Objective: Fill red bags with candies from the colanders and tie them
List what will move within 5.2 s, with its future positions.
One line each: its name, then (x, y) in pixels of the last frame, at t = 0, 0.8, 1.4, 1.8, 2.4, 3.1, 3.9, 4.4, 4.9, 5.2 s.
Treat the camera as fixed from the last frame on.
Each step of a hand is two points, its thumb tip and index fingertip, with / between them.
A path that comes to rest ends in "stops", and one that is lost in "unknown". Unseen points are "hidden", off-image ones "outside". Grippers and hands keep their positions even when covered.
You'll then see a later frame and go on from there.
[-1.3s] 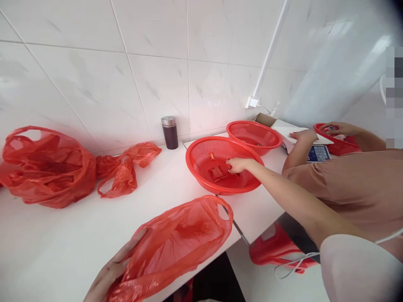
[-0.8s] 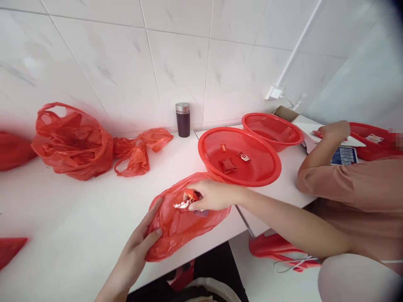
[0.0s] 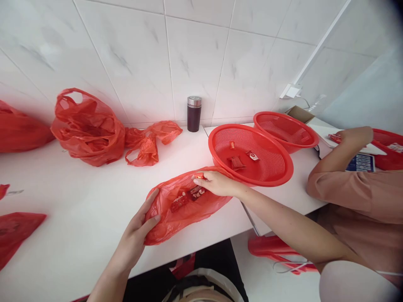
handful of red wrapped candies: (190, 196) (192, 195) (194, 195) (182, 199) (193, 197) stops
red and white candy packet: (253, 156) (253, 156) (253, 156) (253, 156) (252, 157) (252, 157) (184, 203) (175, 211) stops
small red and gold candy: (232, 145) (232, 145) (232, 145) (232, 145) (232, 145) (232, 145) (232, 145) (224, 154) (212, 167) (204, 176)
left hand: (160, 209)/(158, 190) (163, 211)/(161, 191) (162, 210)/(159, 190) (158, 208)/(154, 189) (158, 209)/(153, 189) (151, 213)/(142, 194) (147, 209)/(148, 197) (145, 215)/(148, 202) (139, 216)/(143, 204) (146, 209)/(147, 196)
right hand: (195, 180)/(201, 186) (205, 189)/(196, 187) (208, 185)/(203, 183) (188, 197)/(182, 195) (230, 147)/(224, 143) (250, 159)/(248, 155) (202, 191)/(185, 191) unknown

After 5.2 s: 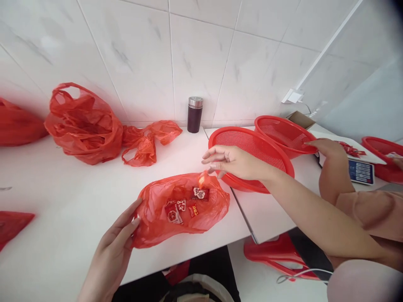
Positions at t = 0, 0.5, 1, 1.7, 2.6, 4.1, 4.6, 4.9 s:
red plastic bag: (181, 209) (180, 210) (179, 211) (177, 210) (148, 194) (114, 198) (97, 240) (104, 227)
small red and gold candy: (202, 180) (183, 219) (183, 219) (183, 219) hidden hidden hidden hidden
large red and gold candy packet: (236, 166) (236, 166) (228, 161) (192, 206) hidden hidden hidden hidden
left hand: (139, 214)/(142, 199) (137, 218)/(139, 202) (139, 215)/(140, 201) (137, 226)/(132, 205) (52, 198)/(48, 153) outside (126, 164)/(132, 188) (97, 154)/(110, 185)
right hand: (214, 161)/(208, 157) (236, 171)/(231, 167) (232, 158)/(222, 149) (216, 194)/(211, 188) (214, 160)/(212, 155) (171, 115)/(166, 96) (18, 146)/outside (110, 189)/(108, 182)

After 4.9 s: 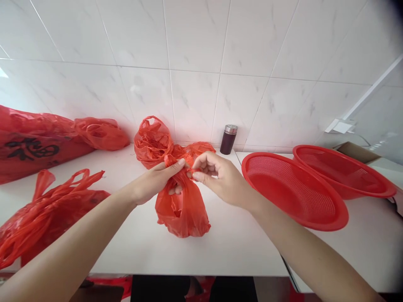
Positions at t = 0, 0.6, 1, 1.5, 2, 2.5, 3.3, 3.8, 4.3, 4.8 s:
red plastic bag: (183, 206) (195, 206) (190, 204) (193, 199) (194, 200) (196, 200) (196, 201) (198, 203) stops
left hand: (185, 161)/(185, 181) (184, 173)/(196, 169) (182, 178)/(184, 187) (178, 184)/(181, 192) (184, 189)/(180, 191) (183, 191)/(179, 191) (180, 187)/(181, 191) (192, 186)/(186, 186) stops
right hand: (194, 181)/(194, 177) (194, 174)/(187, 177) (217, 177)/(218, 185) (200, 189)/(206, 186) (207, 190)/(210, 190) (211, 189)/(214, 188) (211, 188)/(215, 187) (201, 189)/(209, 187) stops

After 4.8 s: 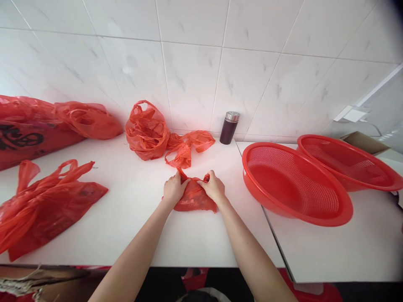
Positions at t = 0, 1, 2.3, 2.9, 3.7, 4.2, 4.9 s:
red plastic bag: (195, 196) (194, 194) (204, 193) (179, 198) (39, 218) (24, 217) (16, 204)
left hand: (188, 179)/(183, 180) (186, 179)/(182, 180) (199, 186)/(198, 186) (186, 182)/(179, 187) (63, 202)/(50, 194) (61, 205)/(46, 199) (62, 200)/(35, 193)
right hand: (199, 181)/(206, 179) (203, 175)/(211, 181) (225, 166)/(226, 173) (195, 185)/(192, 180) (191, 187)/(189, 187) (191, 189)/(189, 190) (191, 190)/(189, 190)

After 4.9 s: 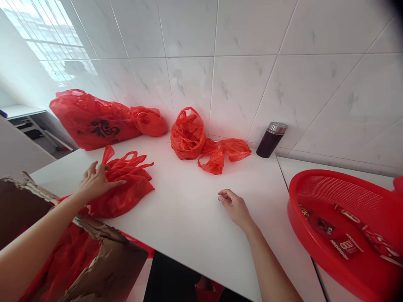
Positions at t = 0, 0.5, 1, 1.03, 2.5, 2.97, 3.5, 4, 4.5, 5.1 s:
red plastic bag: (236, 149) (236, 149) (234, 148) (234, 149) (256, 232) (216, 228) (218, 225) (231, 231) (224, 225) (222, 224)
left hand: (124, 178)/(110, 168) (116, 176)/(104, 171) (149, 166)/(146, 155) (157, 169)/(156, 158) (235, 212)/(228, 228) (209, 211)/(208, 212) (184, 197)/(181, 182) (220, 235)/(226, 217) (198, 192)/(201, 189) (192, 203)/(195, 197)
right hand: (221, 197)/(218, 197) (224, 192)/(221, 193) (234, 165)/(234, 161) (235, 167)/(235, 164) (261, 282)/(242, 263) (241, 238)/(235, 233) (238, 249)/(232, 224) (231, 248)/(230, 224) (238, 246)/(240, 238) (251, 236)/(249, 233)

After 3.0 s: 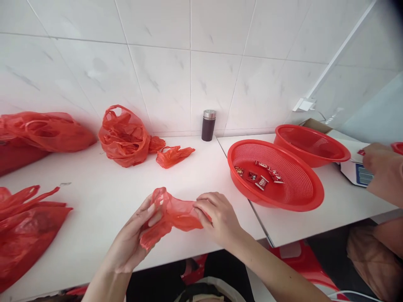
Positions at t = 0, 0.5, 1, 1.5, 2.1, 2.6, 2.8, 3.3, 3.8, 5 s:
red plastic bag: (173, 216) (179, 212) (193, 212) (185, 210) (183, 210) (192, 210) (193, 210) (208, 223) (205, 217) (207, 214)
dark red candy packet with gold print: (239, 171) (239, 171) (239, 171) (239, 171) (239, 171) (239, 171) (239, 171) (238, 170) hidden (196, 209)
pair of dark red candy packets: (258, 180) (258, 180) (258, 180) (258, 180) (258, 180) (258, 180) (258, 180) (258, 180) (258, 180) (231, 177)
left hand: (159, 204)/(160, 206) (132, 204)/(126, 191) (184, 221)/(186, 203) (152, 193)/(155, 190) (147, 207)/(150, 200) (161, 211)/(168, 205) (159, 217)/(168, 201) (175, 221)/(179, 200) (185, 217)/(182, 192) (184, 215)/(180, 195)
right hand: (197, 212)/(192, 211) (200, 222)/(192, 205) (196, 225)/(192, 207) (200, 220)/(201, 214) (208, 207)/(206, 206) (215, 216)/(202, 205) (212, 221)/(196, 203) (238, 177)/(234, 167) (215, 202)/(201, 201) (230, 186)/(218, 177)

